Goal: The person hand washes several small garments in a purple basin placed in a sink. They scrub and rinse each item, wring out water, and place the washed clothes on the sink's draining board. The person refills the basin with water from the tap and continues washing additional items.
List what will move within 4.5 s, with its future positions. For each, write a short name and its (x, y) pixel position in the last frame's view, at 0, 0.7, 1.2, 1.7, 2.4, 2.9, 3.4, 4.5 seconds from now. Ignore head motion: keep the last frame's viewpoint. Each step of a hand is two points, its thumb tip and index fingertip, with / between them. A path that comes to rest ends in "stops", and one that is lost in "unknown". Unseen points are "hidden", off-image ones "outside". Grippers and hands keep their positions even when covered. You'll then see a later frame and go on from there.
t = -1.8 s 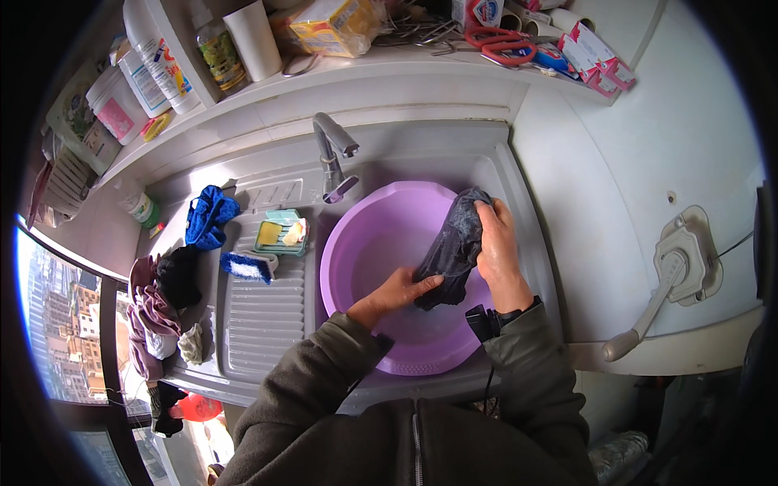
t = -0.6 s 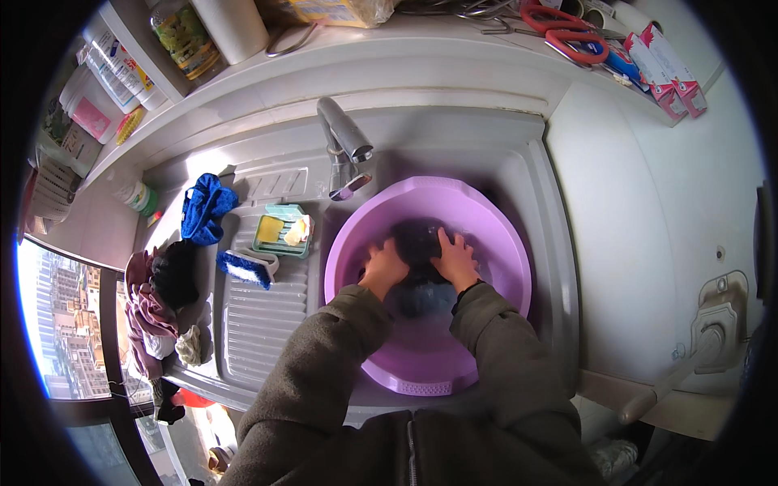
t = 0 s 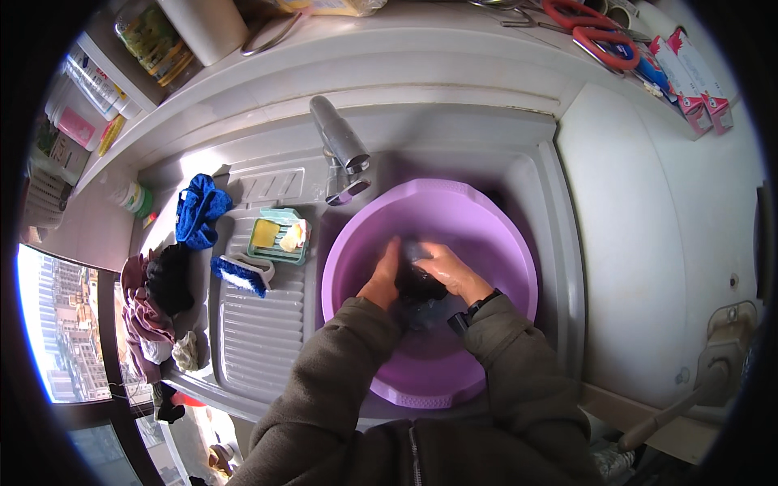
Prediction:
black garment: (417, 277) (429, 274) (404, 233) (422, 258) (419, 282) (430, 252) (434, 274) (431, 250)
left hand: (398, 247)/(409, 252) (421, 234)/(428, 239) (410, 215)/(401, 205) (407, 262)/(391, 239) (403, 246)/(414, 257) (404, 220)/(430, 228) (425, 246)/(422, 245) (402, 245)/(411, 245)
right hand: (414, 261)/(409, 252) (424, 231)/(425, 235) (422, 315)/(429, 301) (446, 268)/(454, 247) (421, 262)/(410, 254) (416, 244)/(434, 214) (431, 239)/(422, 250) (451, 237)/(435, 225)

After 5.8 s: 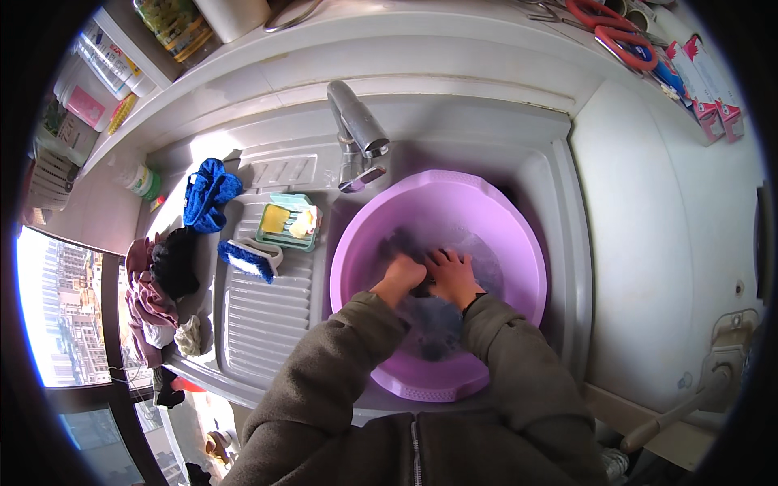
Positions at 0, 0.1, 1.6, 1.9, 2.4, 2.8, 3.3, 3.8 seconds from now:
black garment: (413, 261) (415, 255) (450, 268) (449, 266) (249, 298) (184, 310) stops
teal green garment: (433, 326) (433, 326) (433, 326) (433, 326) (446, 304) (446, 328) (439, 336) (439, 313)
left hand: (419, 266)/(404, 262) (417, 260)/(408, 264) (462, 300)/(459, 275) (451, 301)/(435, 281) (258, 324)/(229, 299) (215, 336)/(192, 310) (431, 316)/(430, 287) (386, 281)/(375, 274)
right hand: (439, 274)/(438, 253) (453, 265)/(453, 255) (433, 245)/(439, 238) (432, 246)/(439, 239) (446, 309)/(453, 269) (432, 322)/(430, 311) (441, 303)/(436, 298) (509, 235)/(506, 231)

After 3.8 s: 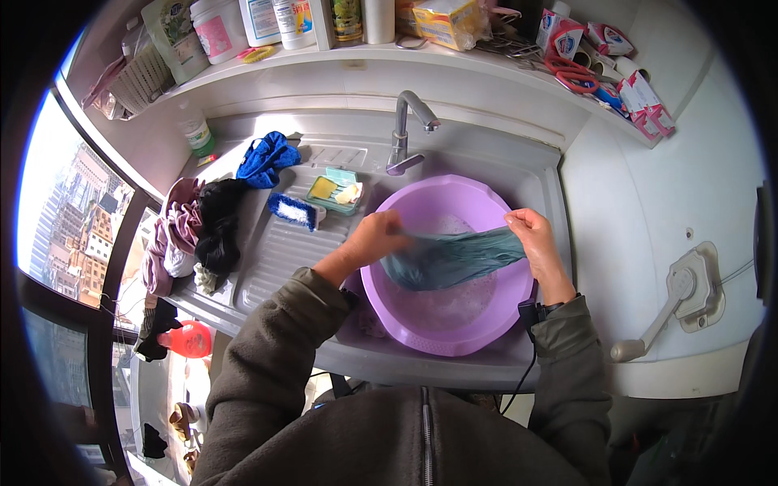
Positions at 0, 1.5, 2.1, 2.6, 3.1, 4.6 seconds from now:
teal green garment: (451, 258) (275, 250) (306, 268) (309, 261) (322, 262) (446, 248)
yellow soap bar: (322, 188) (322, 188) (322, 188) (340, 195) (364, 204) (461, 243)
left hand: (411, 239)/(402, 234) (225, 226)/(235, 230) (312, 302)/(309, 278) (295, 248)/(290, 245) (312, 259)/(313, 258) (445, 234)/(456, 238)
right hand: (505, 218)/(504, 217) (380, 208)/(375, 184) (350, 198)/(347, 190) (333, 193)/(330, 185) (368, 202)/(374, 195) (454, 232)/(455, 229)

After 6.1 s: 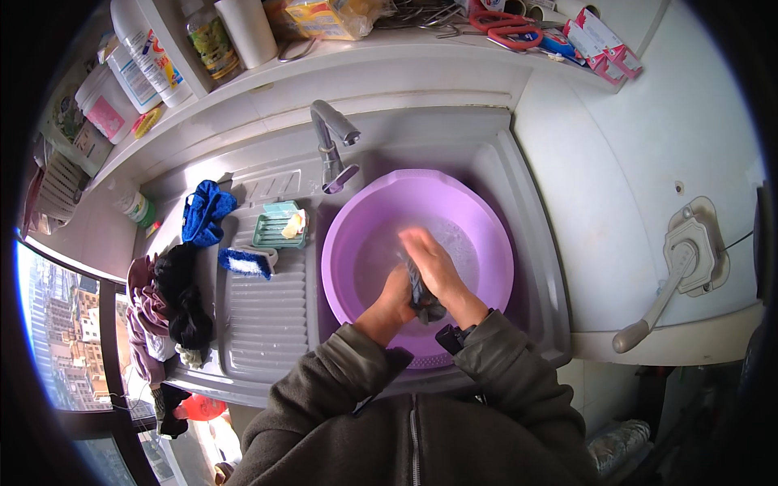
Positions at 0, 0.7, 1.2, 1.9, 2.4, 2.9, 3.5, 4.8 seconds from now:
teal green garment: (422, 293) (424, 293) (398, 285) (385, 264) (398, 269) (385, 267) (413, 276) (407, 266)
yellow soap bar: hidden hidden (416, 217) (271, 230) stops
left hand: (414, 259)/(428, 264) (417, 256)/(432, 263) (387, 258)/(398, 266) (366, 249)/(363, 240) (376, 246)/(387, 249) (396, 250)/(405, 256) (403, 242)/(416, 247) (399, 234)/(410, 239)
right hand: (408, 244)/(403, 236) (411, 238)/(405, 253) (405, 226)/(410, 211) (404, 237)/(389, 261) (390, 263)/(404, 251) (383, 251)/(394, 250) (410, 229)/(413, 240) (418, 250)/(423, 244)

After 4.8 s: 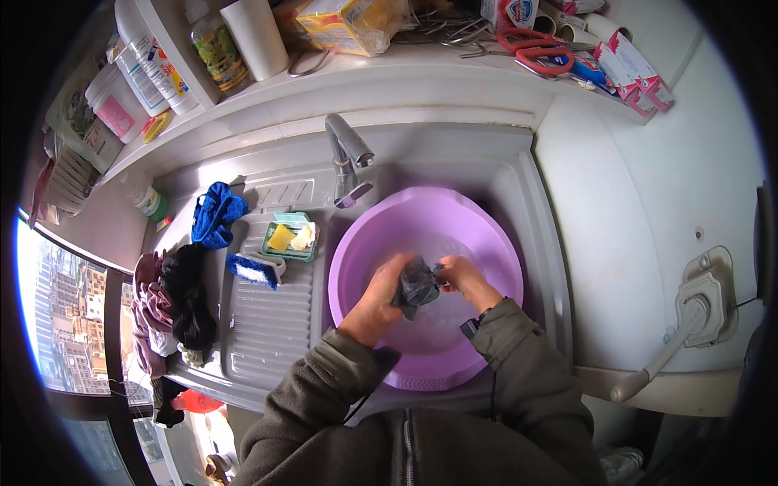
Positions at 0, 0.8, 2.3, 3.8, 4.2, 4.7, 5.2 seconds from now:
teal green garment: (416, 286) (385, 272) (419, 290) (437, 271) (418, 273) (434, 282) (423, 269)
left hand: (409, 255)/(420, 261) (392, 265)/(405, 269) (403, 268)/(412, 269) (432, 272)/(437, 274) (407, 246)/(415, 248) (424, 260)/(436, 268) (408, 239)/(408, 245)
right hand: (429, 269)/(434, 262) (380, 275)/(391, 273) (423, 251)/(431, 254) (461, 232)/(465, 244) (415, 263)/(419, 254) (422, 249)/(432, 258) (435, 249)/(439, 259)

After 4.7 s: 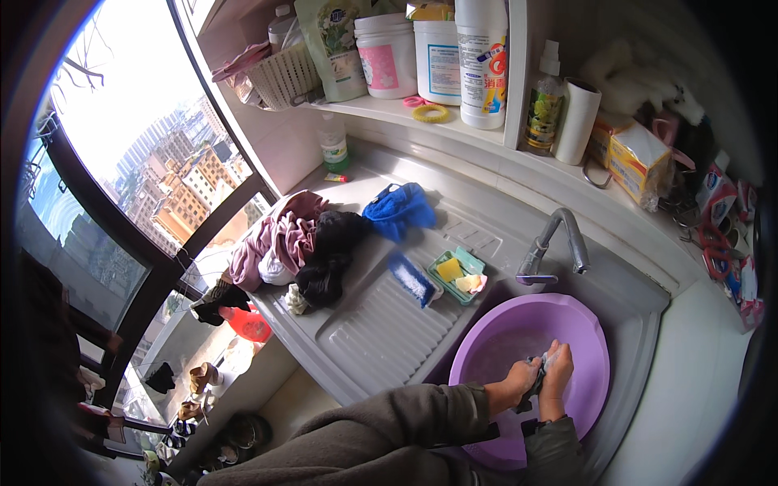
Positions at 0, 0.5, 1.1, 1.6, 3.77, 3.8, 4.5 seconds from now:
teal green garment: (535, 379) (538, 364) (525, 383) (513, 384) (518, 357) (510, 362) hidden
left hand: (537, 356)/(540, 368) (546, 335)/(540, 339) (526, 355)/(532, 360) (529, 347)/(537, 356) (514, 334)/(522, 335) (516, 338)/(522, 335) (512, 341)/(517, 350)
right hand: (549, 349)/(550, 360) (556, 354)/(551, 363) (551, 343)/(546, 357) (530, 352)/(536, 355) (528, 359)/(535, 348) (510, 362)/(518, 350) (516, 347)/(523, 354)

